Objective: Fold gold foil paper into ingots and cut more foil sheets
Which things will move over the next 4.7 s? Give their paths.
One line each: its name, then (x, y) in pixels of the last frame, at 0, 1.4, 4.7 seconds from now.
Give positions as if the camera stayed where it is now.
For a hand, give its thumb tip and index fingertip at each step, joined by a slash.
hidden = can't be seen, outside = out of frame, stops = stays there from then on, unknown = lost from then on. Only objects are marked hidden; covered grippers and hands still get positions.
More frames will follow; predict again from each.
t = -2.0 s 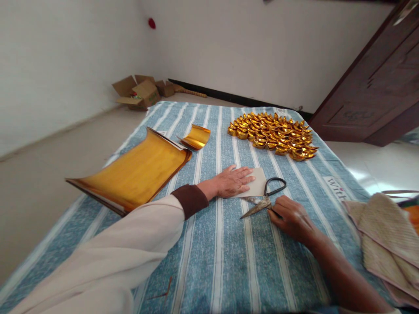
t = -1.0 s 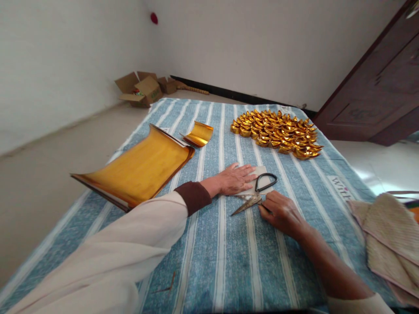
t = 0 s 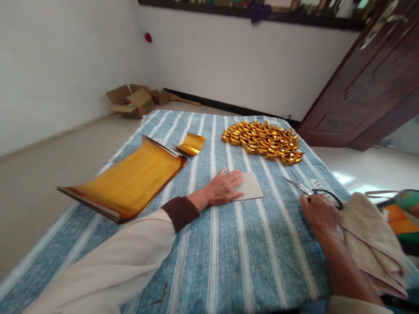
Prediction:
small gold foil sheet with white backing: (245, 186) (239, 188) (192, 143)
left hand: (242, 195)/(244, 182) (219, 182)/(220, 174) (93, 226)/(97, 233)
right hand: (305, 195)/(306, 201) (251, 179)/(251, 175) (253, 179)/(254, 176)

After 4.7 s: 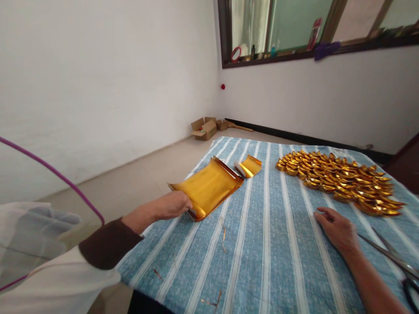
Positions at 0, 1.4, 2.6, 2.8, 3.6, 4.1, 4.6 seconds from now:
large gold foil sheet with white backing: (206, 187) (294, 232) (294, 219) stops
left hand: (187, 209)/(188, 215) (288, 209)/(290, 222) (299, 226)/(296, 223) (296, 230)/(293, 223) (295, 233)/(291, 221) stops
right hand: (315, 213)/(316, 210) (334, 251)/(323, 250) (321, 226)/(320, 218) (320, 226)/(319, 219) (320, 226)/(317, 225) (320, 226)/(317, 228) (319, 224)/(317, 224)

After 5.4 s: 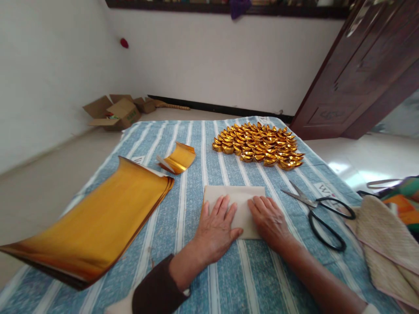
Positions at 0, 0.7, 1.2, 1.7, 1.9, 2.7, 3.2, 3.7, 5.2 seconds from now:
black-handled scissors: (313, 205) (313, 205) (313, 205) (313, 205) (313, 205) (311, 202) (311, 201) (301, 218) (285, 215)
left hand: (239, 229)/(236, 206) (241, 230)/(236, 205) (239, 233)/(233, 204) (210, 232)/(211, 203) (204, 235)/(210, 203) (249, 235)/(252, 209) (247, 230)/(246, 206) (246, 227)/(244, 201) (253, 218)/(244, 195)
right hand: (252, 210)/(249, 204) (251, 215)/(250, 200) (268, 217)/(260, 204) (270, 217)/(260, 204) (269, 217)/(260, 204) (314, 214)/(317, 217) (316, 218)/(313, 219) (322, 237)/(319, 239) (299, 229)/(293, 229)

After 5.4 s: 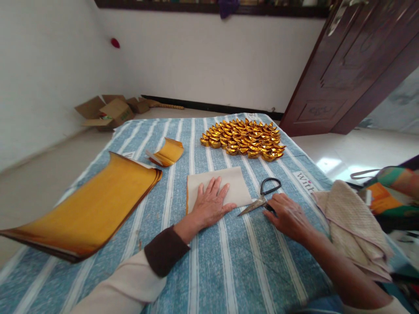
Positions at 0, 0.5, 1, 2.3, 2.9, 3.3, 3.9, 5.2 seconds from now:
black-handled scissors: (263, 201) (264, 203) (264, 204) (269, 207) (260, 207) (259, 207) (262, 211) (256, 209)
right hand: (266, 210)/(269, 211) (268, 207)/(271, 214) (266, 208)/(271, 215) (276, 214)/(280, 218) (267, 213)/(262, 204) (266, 212)/(259, 205) (271, 217)/(262, 209) (264, 215)/(256, 210)

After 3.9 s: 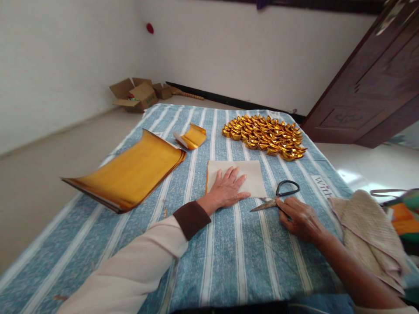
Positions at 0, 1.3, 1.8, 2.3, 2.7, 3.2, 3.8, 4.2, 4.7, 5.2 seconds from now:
black-handled scissors: (275, 202) (269, 199) (273, 204) (272, 204) (269, 205) (265, 203) (266, 205) (264, 203) (262, 204) (257, 204)
left hand: (250, 194)/(245, 177) (250, 192)/(245, 176) (250, 192)/(246, 177) (250, 192)/(246, 176) (250, 191)/(246, 176) (249, 190)/(246, 176) (243, 191)/(245, 178) (242, 188)/(246, 178) stops
right hand: (283, 210)/(274, 202) (276, 206)/(269, 201) (281, 211)/(272, 204) (280, 211)/(271, 205) (278, 211)/(269, 206) (273, 211)/(265, 207) (274, 212)/(265, 206) (272, 210)/(263, 206) (270, 211)/(262, 208) (265, 210)/(257, 207)

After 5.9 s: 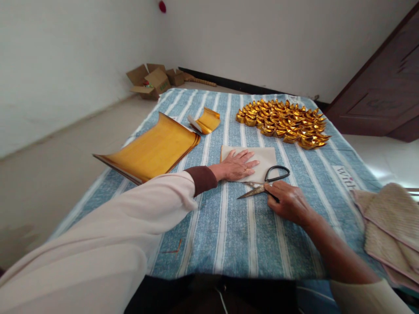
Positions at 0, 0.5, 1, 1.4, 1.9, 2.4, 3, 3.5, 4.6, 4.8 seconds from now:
black-handled scissors: (263, 188) (258, 187) (251, 186) (247, 187) (243, 187) (240, 189) (322, 178) stops
large gold foil sheet with white backing: (249, 164) (249, 164) (249, 164) (249, 164) (249, 164) (249, 164) (249, 164) (245, 168) (244, 188) (245, 186)
gold foil half sheet: hidden hidden hidden hidden hidden hidden hidden (248, 149) (241, 151) (236, 148)
right hand: (271, 193)/(264, 191) (266, 194)/(260, 192) (260, 193)/(256, 193) (257, 193)/(253, 194) (252, 193)/(249, 195) (249, 195)/(244, 195) (320, 184)/(317, 182) (281, 180)/(283, 173) (272, 206)/(258, 198) (275, 204)/(261, 194)

